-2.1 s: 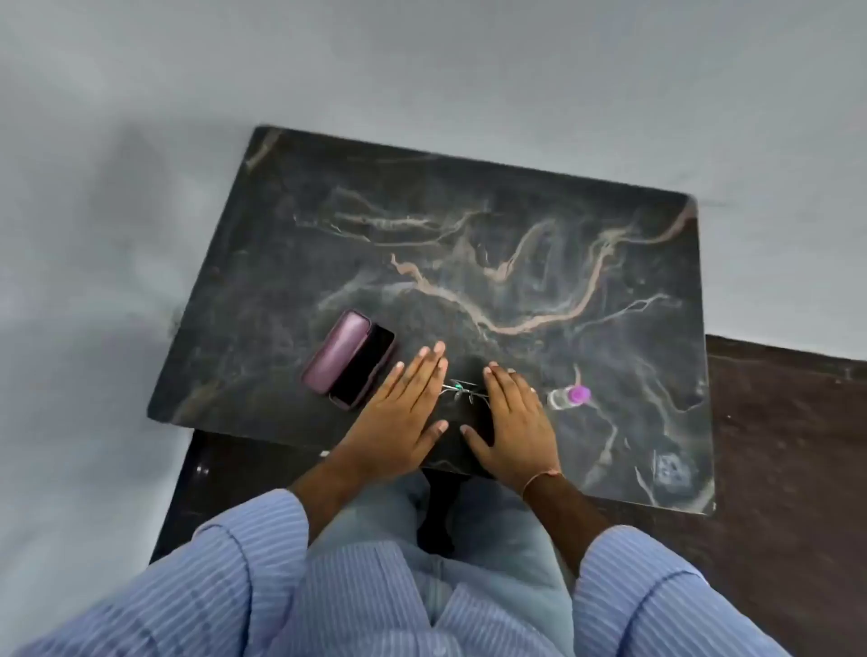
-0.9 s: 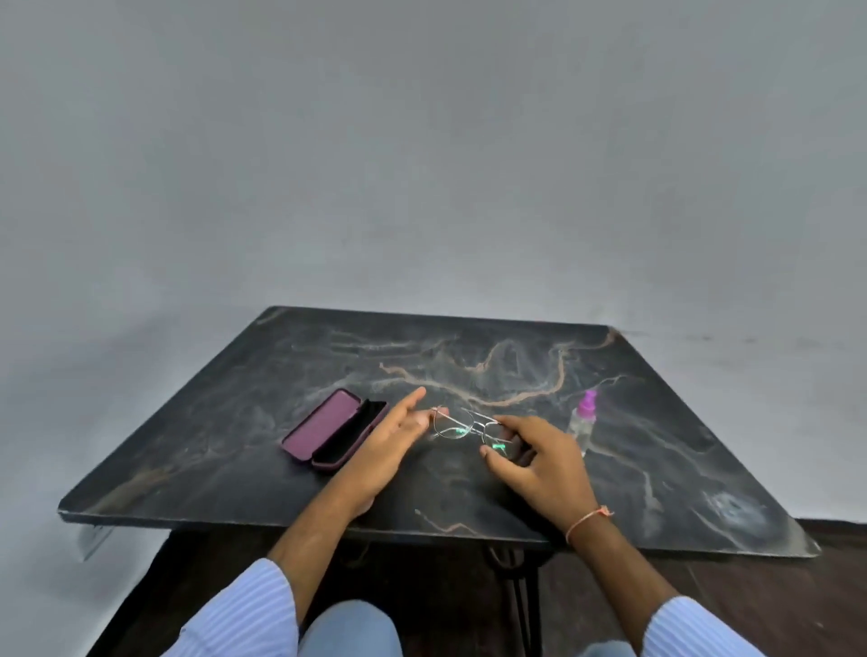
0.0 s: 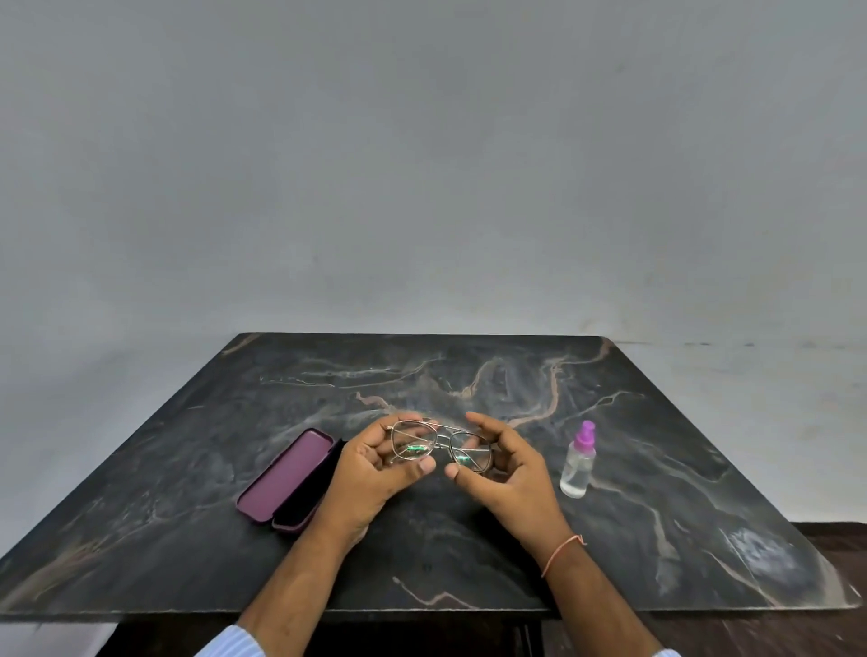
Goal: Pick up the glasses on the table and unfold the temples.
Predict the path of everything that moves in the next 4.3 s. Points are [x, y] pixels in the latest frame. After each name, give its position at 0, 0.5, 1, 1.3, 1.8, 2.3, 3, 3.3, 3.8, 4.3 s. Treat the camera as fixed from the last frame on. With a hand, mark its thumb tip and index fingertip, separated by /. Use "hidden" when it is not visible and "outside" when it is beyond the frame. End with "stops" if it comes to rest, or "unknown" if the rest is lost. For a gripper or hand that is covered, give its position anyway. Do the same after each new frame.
metal-framed glasses: [442, 443] [446, 444] [452, 445] [435, 429] [430, 423] [417, 414] [407, 414] [396, 408] [395, 409] [426, 424]
left hand: [435, 458]/[422, 415] [440, 454]/[425, 412] [443, 452]/[430, 413] [426, 443]/[412, 404] [418, 438]/[403, 399] [407, 426]/[390, 394] [391, 427]/[379, 400] [388, 418]/[373, 399] [386, 417]/[368, 398] [416, 443]/[398, 411]
right hand: [450, 471]/[468, 415] [453, 461]/[454, 444] [457, 454]/[455, 448] [463, 446]/[467, 438] [482, 437]/[483, 427] [468, 450]/[476, 433] [444, 470]/[447, 454] [428, 488]/[426, 464] [411, 509]/[399, 478] [447, 464]/[463, 414]

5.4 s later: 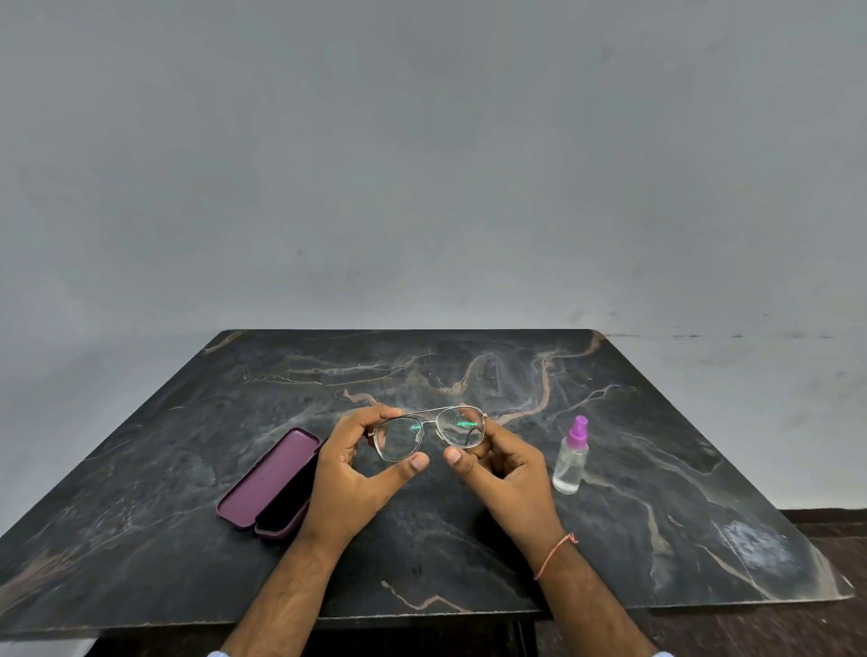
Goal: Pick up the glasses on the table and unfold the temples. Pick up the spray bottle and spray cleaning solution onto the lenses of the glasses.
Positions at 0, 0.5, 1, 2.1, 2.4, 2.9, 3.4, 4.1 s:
metal-framed glasses: [429, 429] [438, 425] [430, 415] [438, 422] [437, 422] [437, 423] [434, 421] [397, 393]
clear spray bottle with purple top: [572, 456] [572, 456] [572, 456] [530, 440] [518, 447] [482, 471] [554, 464] [544, 485]
left hand: [421, 452]/[399, 411] [421, 456]/[408, 406] [417, 451]/[403, 404] [427, 457]/[416, 408] [426, 455]/[412, 407] [427, 455]/[412, 405] [424, 454]/[410, 406] [391, 445]/[366, 392]
right hand: [449, 446]/[461, 406] [454, 444]/[466, 404] [555, 456]/[590, 421] [514, 434]/[514, 398] [498, 444]/[503, 400] [463, 460]/[467, 427] [530, 460]/[545, 438] [504, 478]/[545, 431]

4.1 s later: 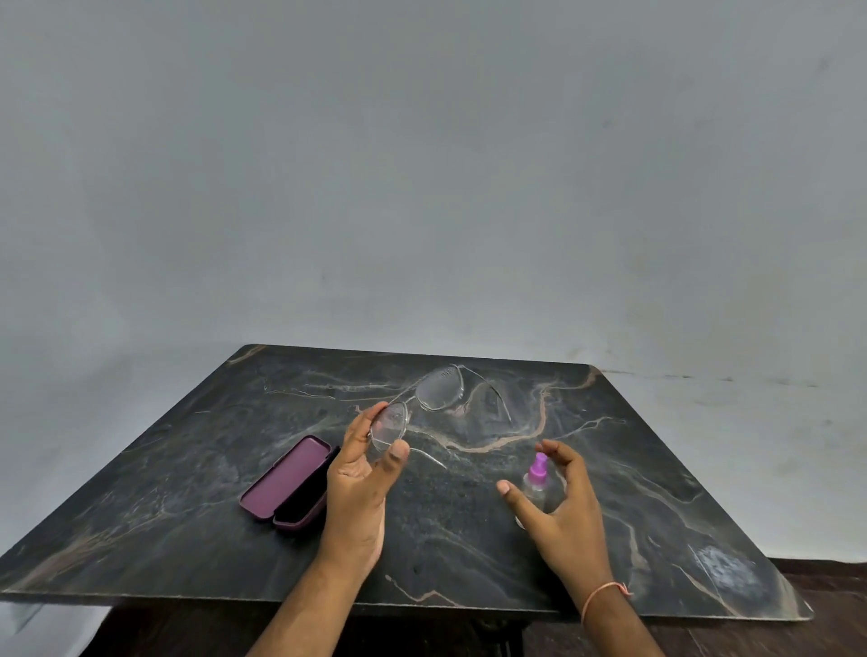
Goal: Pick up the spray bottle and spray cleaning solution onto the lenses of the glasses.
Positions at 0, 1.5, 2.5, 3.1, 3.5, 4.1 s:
metal-framed glasses: [413, 404] [412, 468] [445, 467] [448, 453] [436, 440] [439, 445]
left hand: [407, 445]/[386, 402] [444, 479]/[438, 444] [438, 486]/[439, 433] [438, 479]/[438, 432] [432, 465]/[425, 422] [438, 474]/[431, 429]
right hand: [500, 489]/[538, 449] [500, 411]/[492, 405] [513, 403]/[512, 404] [510, 416]/[522, 385] [507, 501]/[557, 439] [525, 493]/[543, 437]

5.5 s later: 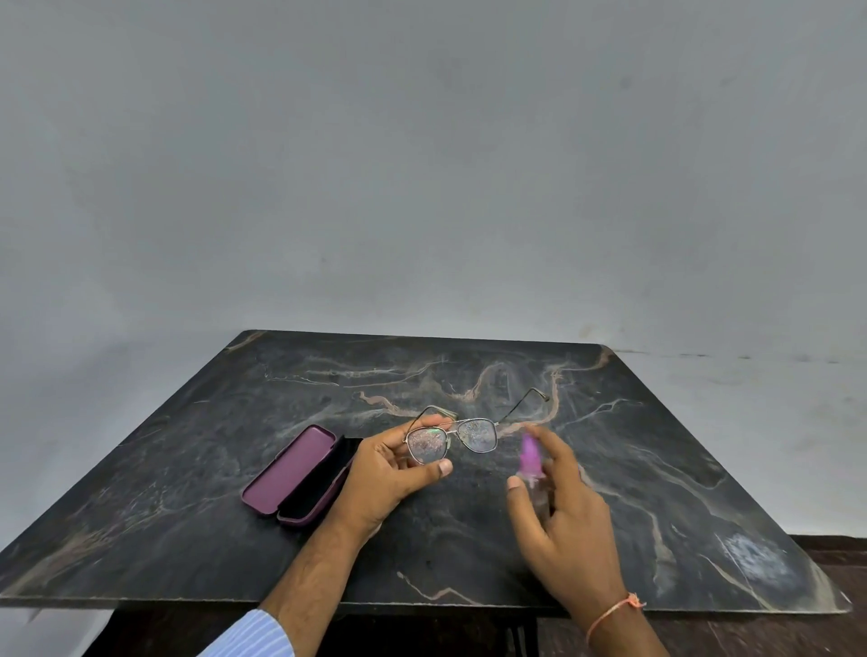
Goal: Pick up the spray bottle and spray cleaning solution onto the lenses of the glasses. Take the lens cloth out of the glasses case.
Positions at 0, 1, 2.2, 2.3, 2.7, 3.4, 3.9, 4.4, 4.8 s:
metal-framed glasses: [452, 436] [453, 442] [451, 465] [450, 465] [456, 465] [434, 451] stops
clear spray bottle with purple top: [532, 477] [577, 473] stops
left hand: [450, 462]/[444, 417] [452, 473]/[447, 424] [428, 479]/[429, 419] [426, 475]/[429, 415] [404, 464]/[420, 411] [303, 477]/[299, 450] [324, 516]/[304, 443] [331, 524]/[303, 437] [330, 517]/[297, 436]
right hand: [513, 483]/[524, 427] [582, 477]/[567, 474] [521, 505]/[517, 503] [521, 508]/[516, 507] [519, 506]/[516, 508] [499, 496]/[505, 479] [377, 472]/[388, 464] [323, 487]/[346, 479] [327, 479]/[337, 484]

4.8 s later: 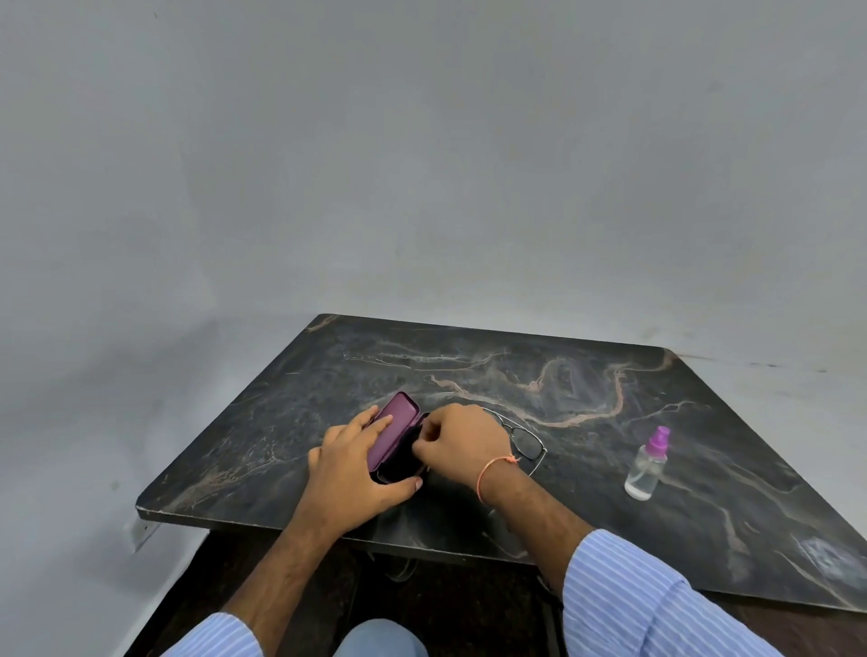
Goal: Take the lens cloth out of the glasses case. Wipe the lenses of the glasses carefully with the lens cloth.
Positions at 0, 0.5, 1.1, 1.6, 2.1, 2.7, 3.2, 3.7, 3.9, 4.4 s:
metal-framed glasses: [515, 435] [515, 435] [515, 435] [515, 435] [515, 435] [515, 435] [515, 435] [515, 435] [633, 435] [694, 433]
black lens cloth: [405, 455] [490, 436] [540, 485] [548, 497] [550, 512] [559, 504] [558, 510] [582, 506] [585, 503] [592, 502]
purple glasses case: [396, 438] [415, 448] stops
left hand: [425, 478]/[391, 407] [419, 464]/[404, 423] [524, 467]/[528, 467] [507, 464]/[535, 476] [512, 475]/[543, 465] [529, 463]/[545, 478] [530, 453]/[523, 469] [452, 405]/[482, 401] [458, 411]/[480, 405] [485, 407]/[487, 403]
right hand: [420, 446]/[426, 451] [510, 423]/[510, 430] [545, 480]/[553, 462] [563, 479]/[565, 455] [571, 492]/[575, 490] [577, 484]/[571, 463] [565, 484]/[557, 502] [588, 480]/[573, 492] [589, 478]/[574, 490] [596, 477]/[584, 489]

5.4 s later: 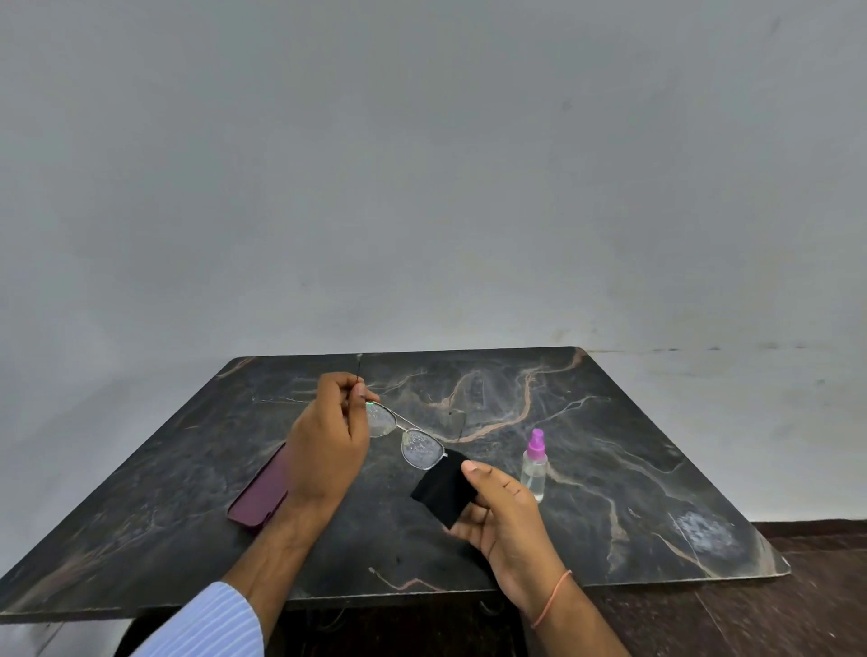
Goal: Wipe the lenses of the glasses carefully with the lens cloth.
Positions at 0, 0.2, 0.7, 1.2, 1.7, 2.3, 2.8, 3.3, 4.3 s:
metal-framed glasses: [401, 432] [409, 444] [414, 458] [411, 471] [417, 472] stops
black lens cloth: [446, 488] [442, 474] [444, 472] [439, 482] [446, 476] [444, 476] [439, 469] [448, 466] [455, 477]
left hand: [356, 386]/[354, 386] [365, 405]/[364, 404] [370, 428]/[378, 425] [413, 491]/[385, 422] [411, 492]/[403, 439] [416, 495]/[403, 445] [418, 503]/[407, 448] [419, 499]/[407, 449] [416, 495]/[405, 446]
right hand: [452, 468]/[445, 474] [454, 460]/[439, 459] [459, 456]/[441, 459] [453, 468]/[439, 468] [458, 467]/[445, 466] [462, 456]/[442, 466] [463, 455]/[441, 459] [464, 458]/[449, 458] [463, 456]/[453, 459]

